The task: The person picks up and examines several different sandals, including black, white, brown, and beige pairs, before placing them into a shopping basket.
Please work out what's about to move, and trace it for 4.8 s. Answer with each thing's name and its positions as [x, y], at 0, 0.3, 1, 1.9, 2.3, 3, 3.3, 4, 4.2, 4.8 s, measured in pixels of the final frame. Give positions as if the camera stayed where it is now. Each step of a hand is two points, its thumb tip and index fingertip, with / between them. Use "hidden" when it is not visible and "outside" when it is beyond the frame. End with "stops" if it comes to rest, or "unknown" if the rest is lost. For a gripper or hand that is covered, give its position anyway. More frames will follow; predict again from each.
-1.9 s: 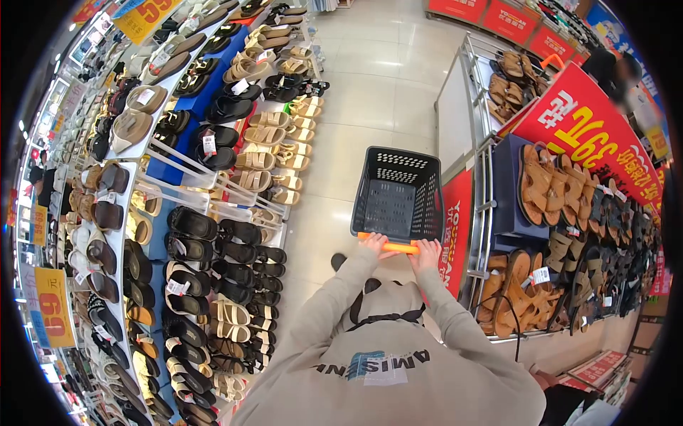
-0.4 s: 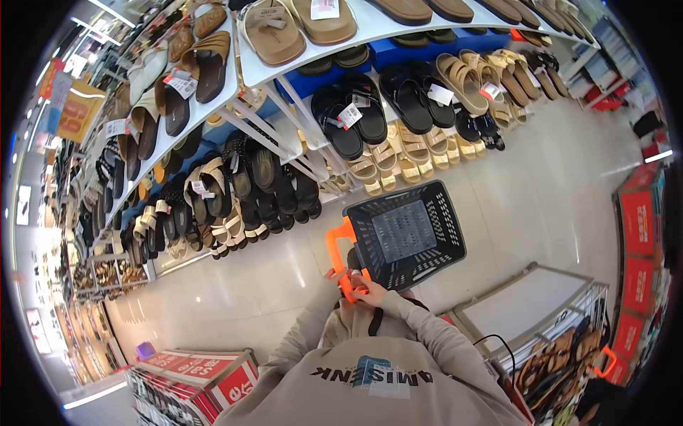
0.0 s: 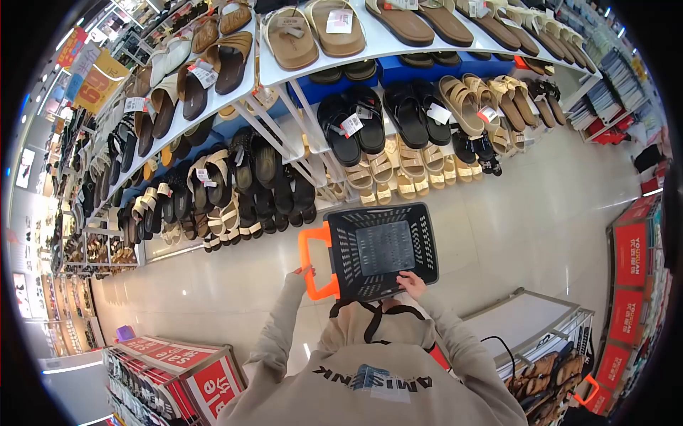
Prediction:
black shopping basket with orange handle: [380, 250] [366, 250] [356, 250] [364, 248] stops
black slide sandal with red-white tag: [338, 130] [338, 130] [338, 130] [338, 130] [339, 131] [371, 242] [362, 250] [359, 253] [360, 247] [357, 247]
black slide sandal with grey tag: [367, 120] [367, 120] [367, 120] [367, 120] [368, 118] [395, 225] [382, 243] [375, 244] stops
left hand: [311, 265]/[312, 265] [292, 269]/[295, 270] [285, 280]/[278, 271] [319, 201]/[308, 191] [348, 155]/[346, 159] [378, 265]/[375, 263] [364, 260]/[367, 263] [361, 257]/[355, 264] [362, 253]/[355, 262] [371, 259]/[371, 261]
right hand: [398, 278]/[399, 273] [355, 280]/[357, 276] [299, 301]/[303, 295] [385, 211]/[386, 216] [373, 138]/[372, 151] [405, 245]/[410, 248] [386, 250]/[393, 255] [378, 248]/[383, 253] [378, 245]/[386, 249] [371, 265]/[374, 263]

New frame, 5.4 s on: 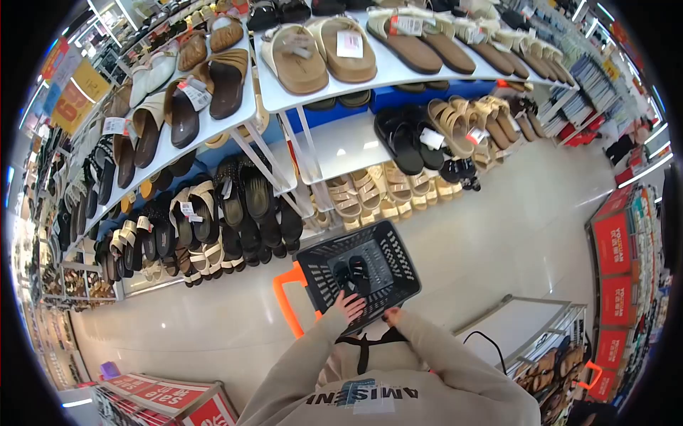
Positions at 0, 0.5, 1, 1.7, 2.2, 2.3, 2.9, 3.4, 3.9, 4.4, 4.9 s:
glossy black slide sandal: [398, 141] [398, 141] [399, 141] [400, 220] [371, 295] [367, 293] [343, 277] [342, 274] hidden hidden hidden
glossy black slide sandal with white tag: [426, 137] [426, 137] [425, 137] [423, 208] [392, 283] [384, 283] [360, 273] [360, 272] [360, 272] hidden hidden
left hand: [344, 292]/[360, 295] [406, 256]/[412, 258] [412, 167]/[404, 171] [417, 256]/[410, 254] [377, 312]/[376, 313] [378, 312]/[372, 308] [350, 294]/[342, 294] [361, 293]/[359, 296] [382, 278]/[378, 274] [451, 291]/[447, 278] [517, 242]/[510, 233]
right hand: [386, 311]/[386, 311] [416, 242]/[412, 246] [442, 158]/[433, 167] [450, 241]/[446, 236] [401, 298]/[400, 304] [392, 296]/[392, 302] [364, 285]/[366, 290] [368, 296]/[371, 294] [393, 269]/[394, 265] [586, 260]/[597, 246] [584, 205]/[587, 220]

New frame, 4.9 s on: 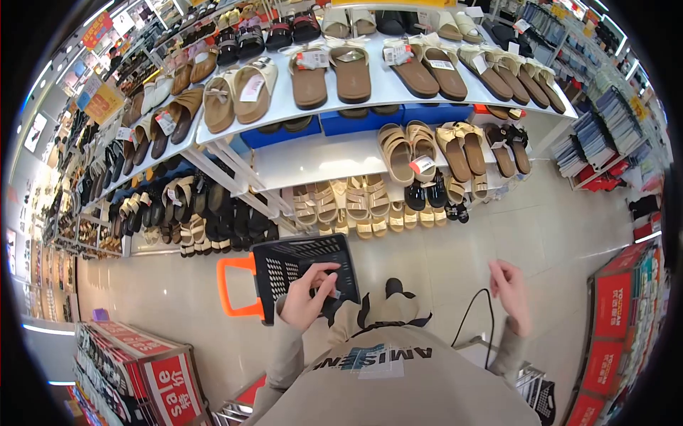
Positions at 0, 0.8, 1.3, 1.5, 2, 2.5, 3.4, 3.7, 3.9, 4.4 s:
beige strappy sandal: [396, 152] [396, 152] [396, 153] [395, 154] [391, 191] [335, 271] [305, 292] [300, 286] stops
beige strappy sandal with price tag: [422, 150] [422, 150] [422, 149] [420, 149] [421, 180] [363, 256] [312, 282] [309, 277] stops
left hand: [334, 278]/[338, 268] [412, 207]/[405, 199] [401, 176]/[393, 185] [407, 175]/[400, 179] [401, 220]/[398, 222] [344, 298]/[341, 298] [301, 302]/[300, 304] [297, 296]/[298, 298] [296, 294]/[297, 296] [302, 291]/[302, 294]
right hand: [493, 264]/[497, 283] [446, 191]/[453, 201] [438, 171]/[432, 181] [428, 171]/[425, 177] [436, 213]/[437, 212] [381, 277]/[384, 279] [316, 293]/[320, 297] [314, 289]/[316, 291] [311, 289]/[314, 291] [315, 293]/[320, 293]

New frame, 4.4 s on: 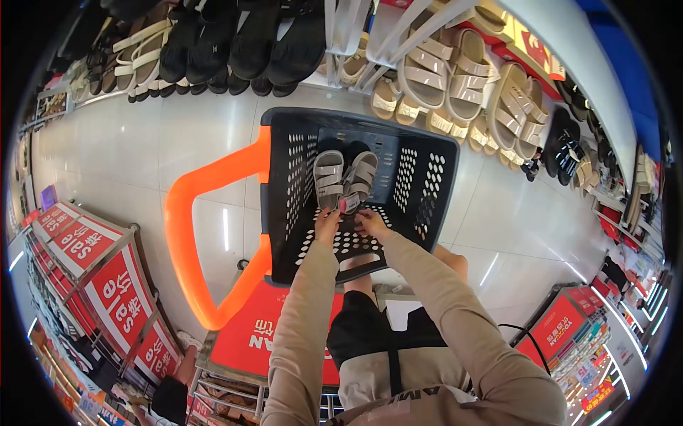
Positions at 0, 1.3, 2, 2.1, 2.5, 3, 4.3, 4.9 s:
beige strappy sandal: [329, 179] [321, 167] stops
brown sandal with cream bow: [639, 187] [639, 187] [647, 201] [641, 204] [632, 256] [620, 283] [334, 205] [329, 188]
brown sandal with cream bow: [643, 193] [643, 193] [641, 194] [639, 199] [645, 212] [627, 266] [402, 217] [360, 184]
left hand: [339, 211]/[331, 209] [615, 270]/[609, 261] [637, 227]/[630, 216] [630, 232]/[623, 221] [606, 293]/[605, 283] [596, 317]/[594, 304] [341, 234]/[336, 236] [330, 213]/[322, 214]
right hand: [357, 215]/[360, 211] [592, 246]/[586, 239] [640, 224]/[631, 213] [638, 228]/[629, 217] [642, 244]/[635, 230] [618, 302]/[613, 289] [405, 248]/[402, 249] [360, 208]/[367, 206]

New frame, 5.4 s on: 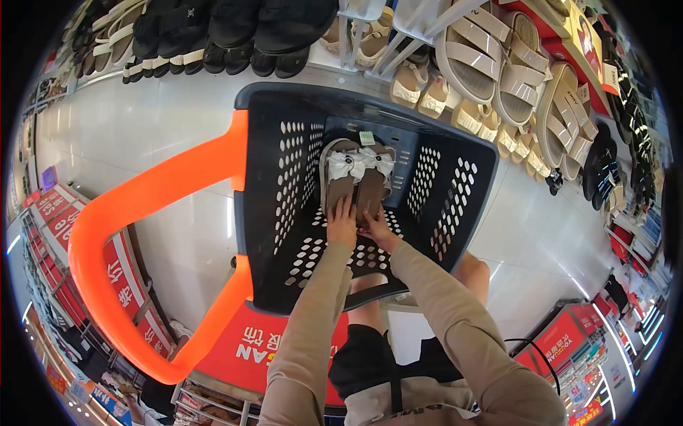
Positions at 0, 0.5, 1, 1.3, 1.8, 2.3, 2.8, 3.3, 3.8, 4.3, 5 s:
brown sandal with cream bow: [340, 181] [343, 184] [324, 183] [326, 180] [341, 175] [348, 176] [345, 185] stops
brown sandal with black bow: [664, 244] [664, 244] [664, 244] [664, 244] [664, 244] [664, 244] [664, 244] [664, 244] [664, 244] [664, 244] [656, 258]
left hand: [355, 226]/[358, 204] [357, 209]/[348, 194] [332, 197]/[320, 192] [333, 196]/[316, 188] [346, 197]/[333, 186] [350, 197]/[339, 186] [390, 259]/[385, 250] [499, 421]/[491, 407] [619, 373]/[624, 358] [633, 355]/[631, 346] [656, 261]/[647, 244]
right hand: [365, 210]/[377, 201] [370, 201]/[387, 188] [365, 191]/[367, 190] [361, 188]/[373, 188] [371, 185]/[389, 185] [377, 187]/[398, 181] [389, 255]/[386, 250] outside/[531, 423] [621, 336]/[620, 325] [657, 282]/[651, 271] [650, 291]/[646, 280]

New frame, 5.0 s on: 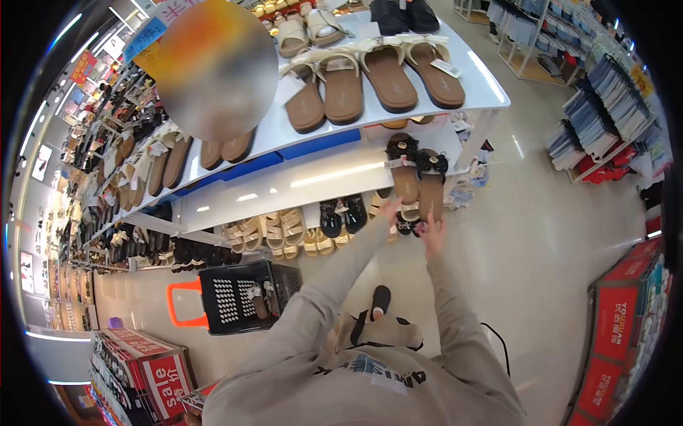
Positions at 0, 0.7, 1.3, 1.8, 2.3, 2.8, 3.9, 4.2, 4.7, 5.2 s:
brown sandal with black bow and tag: [403, 169] [329, 252] [264, 315] [222, 313] [241, 295] [258, 295] [265, 289] stops
brown sandal with black bow: [431, 186] [396, 252] [299, 281] [237, 305] [251, 290] [268, 293] [265, 290] [264, 289] [258, 297] [258, 297]
left hand: [403, 197]/[395, 201] [331, 295]/[329, 285] [272, 334]/[273, 332] [227, 326]/[229, 327] [246, 306]/[248, 309] [262, 310]/[261, 310] [258, 310]/[255, 311] [253, 308]/[253, 311] [216, 331]/[221, 328] [207, 348]/[206, 340]
right hand: [433, 216]/[435, 214] [403, 293]/[407, 284] [313, 297]/[320, 291] [242, 314]/[256, 315] [257, 300]/[261, 302] [271, 306]/[277, 305] [267, 300]/[275, 294] [267, 303]/[275, 297] [232, 322]/[236, 323] [222, 335]/[231, 332]

